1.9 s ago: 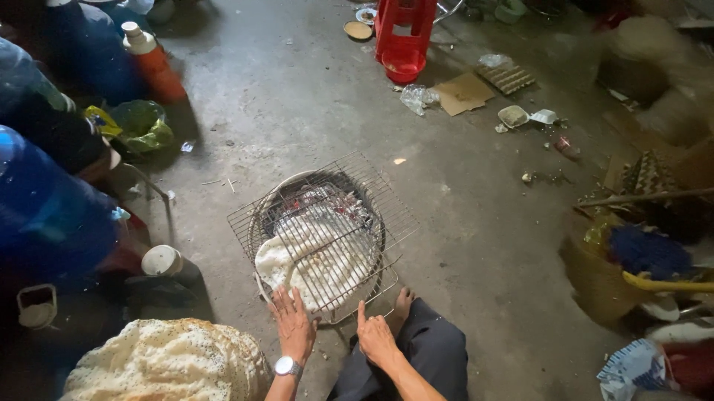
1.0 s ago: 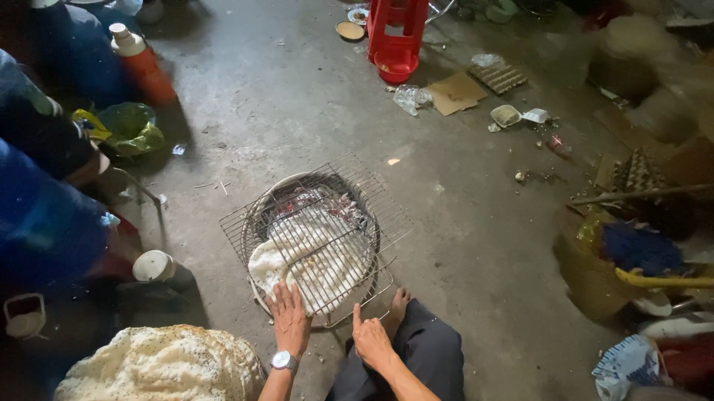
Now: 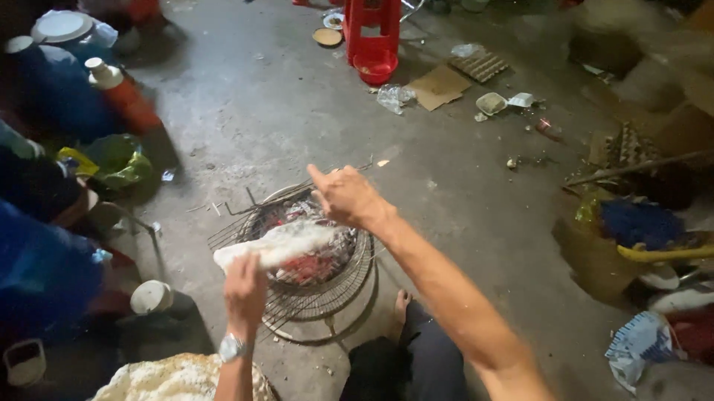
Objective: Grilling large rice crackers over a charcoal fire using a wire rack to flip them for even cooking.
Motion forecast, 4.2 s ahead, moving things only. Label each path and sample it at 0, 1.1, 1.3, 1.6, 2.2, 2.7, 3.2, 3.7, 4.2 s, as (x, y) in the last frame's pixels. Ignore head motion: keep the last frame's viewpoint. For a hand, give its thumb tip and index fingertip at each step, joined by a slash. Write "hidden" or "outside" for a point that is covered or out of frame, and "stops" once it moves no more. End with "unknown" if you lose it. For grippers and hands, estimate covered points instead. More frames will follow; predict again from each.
puffed rice cracker with browned centre: (277, 245) (341, 264) (384, 283) (307, 267) (273, 276) (264, 280) stops
small wire rack with handle: (296, 192) (297, 201) (294, 195) (293, 183) (312, 243) (313, 255) (319, 257) stops
large rectangular wire grate: (299, 258) (282, 265) stops
left hand: (259, 270)/(257, 252) (387, 272)/(390, 251) (348, 277)/(342, 260) (257, 301)/(257, 293) (231, 303)/(225, 302) (218, 301)/(212, 304) (226, 336)/(214, 338) (285, 344)/(258, 308) (308, 337)/(275, 302)
right hand: (318, 191)/(318, 179) (342, 202)/(332, 175) (349, 189)/(340, 169) (333, 171)/(328, 151) (366, 306)/(362, 279) (362, 334)/(358, 310) stops

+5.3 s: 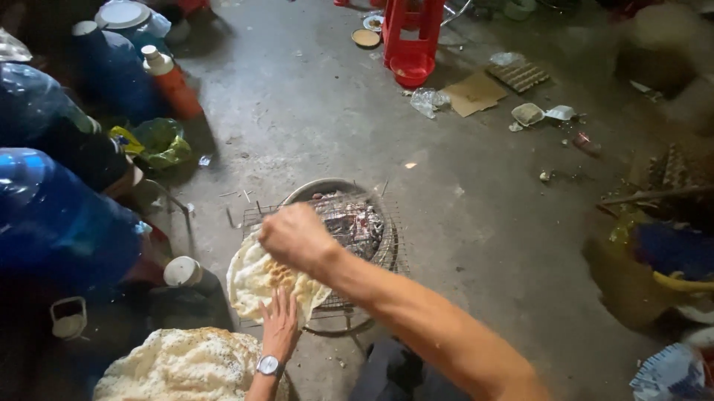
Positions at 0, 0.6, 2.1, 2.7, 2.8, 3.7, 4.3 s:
puffed rice cracker with browned centre: (277, 276) (284, 254) (342, 280) (326, 271) (326, 271) (311, 277) (315, 280)
small wire rack with handle: (307, 221) (309, 174) (309, 241) (345, 239) (346, 244) (348, 245) (352, 252)
left hand: (288, 324)/(292, 292) (246, 269)/(243, 257) (247, 328)/(266, 320) (255, 323)/(274, 309) (253, 323)/(273, 313) (268, 311)/(261, 311) (277, 332)/(265, 330)
right hand: (281, 226)/(295, 243) (285, 139)/(296, 154) (266, 270)/(286, 288) (368, 293)/(358, 278) (386, 300)/(376, 281) (383, 315)/(385, 289) (394, 328)/(386, 300)

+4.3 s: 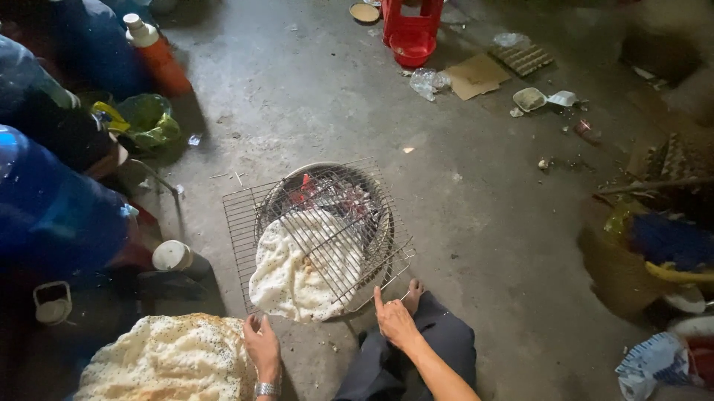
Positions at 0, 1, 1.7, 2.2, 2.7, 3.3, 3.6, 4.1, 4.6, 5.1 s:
puffed rice cracker with browned centre: (306, 265) (306, 265) (306, 265) (303, 266) (309, 240) (293, 268) stops
small wire rack with handle: (344, 237) (341, 238) (342, 238) (343, 238) (318, 183) (338, 238) stops
left hand: (266, 318)/(255, 315) (311, 335)/(285, 308) (311, 330)/(299, 297) (302, 321)/(308, 292) (295, 238)/(297, 227) (246, 269)/(247, 278) (243, 290)/(233, 286) (295, 360)/(269, 347) (316, 344)/(285, 320) (333, 315)/(309, 286)
right hand: (384, 314)/(377, 287) (385, 314)/(378, 286) (385, 316)/(376, 289) (382, 312)/(378, 287) (364, 176)/(363, 172) (374, 315)/(373, 288) (379, 317)/(377, 291) stops

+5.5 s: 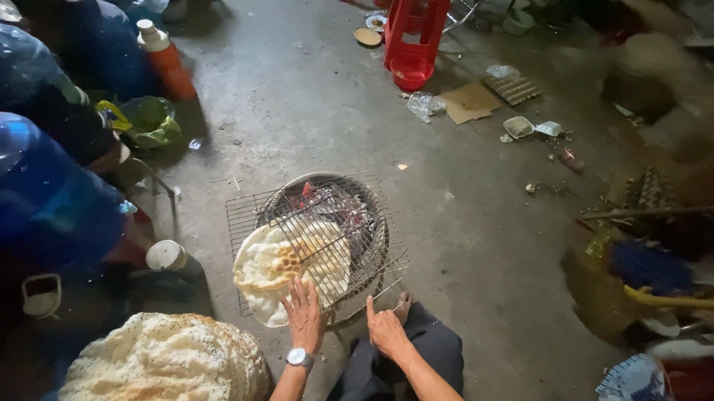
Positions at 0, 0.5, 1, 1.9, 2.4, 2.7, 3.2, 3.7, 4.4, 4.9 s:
puffed rice cracker with browned centre: (291, 268) (291, 269) (308, 228) (315, 269) stops
small wire rack with handle: (338, 244) (339, 244) (327, 194) (346, 238) stops
left hand: (324, 312)/(311, 279) (311, 308)/(312, 278) (294, 250)/(299, 232) (276, 302)/(278, 297) (273, 329)/(269, 323) (284, 332)/(275, 323) (288, 333)/(267, 317) (292, 331)/(268, 307) (289, 329)/(285, 293) (282, 323)/(286, 285)
right hand: (375, 323)/(371, 296) (376, 325)/(371, 297) (361, 200)/(368, 207) (385, 318)/(379, 291) (381, 322)/(375, 293) stops

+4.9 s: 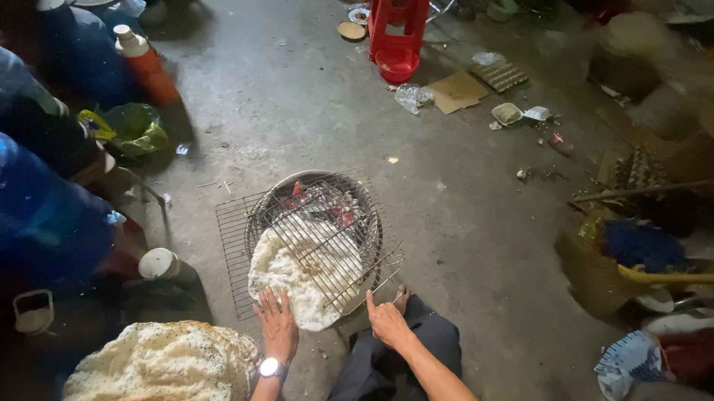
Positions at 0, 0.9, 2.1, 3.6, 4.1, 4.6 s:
puffed rice cracker with browned centre: (305, 271) (303, 246) (281, 261) (281, 262) (282, 261) (282, 253)
small wire rack with handle: (334, 238) (322, 212) (333, 240) (334, 243) (335, 244) (336, 230)
left hand: (279, 325)/(281, 287) (285, 269)/(290, 257) (248, 299)/(259, 297) (297, 318)/(283, 289) (295, 313)/(291, 280) (289, 296)/(291, 273)
right hand: (378, 319)/(370, 291) (377, 236)/(371, 232) (376, 320)/(370, 293) (378, 319)/(371, 293) (377, 322)/(371, 295) (377, 306)/(375, 279)

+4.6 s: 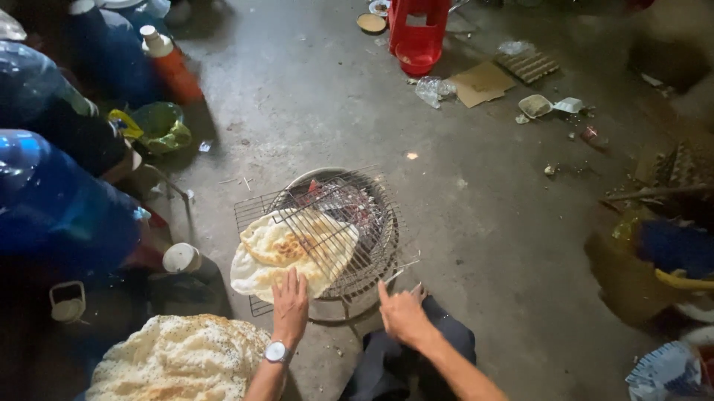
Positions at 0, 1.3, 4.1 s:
puffed rice cracker with browned centre: (292, 253) (172, 380) (278, 366)
left hand: (299, 295)/(301, 273) outside (157, 398)/(155, 388)

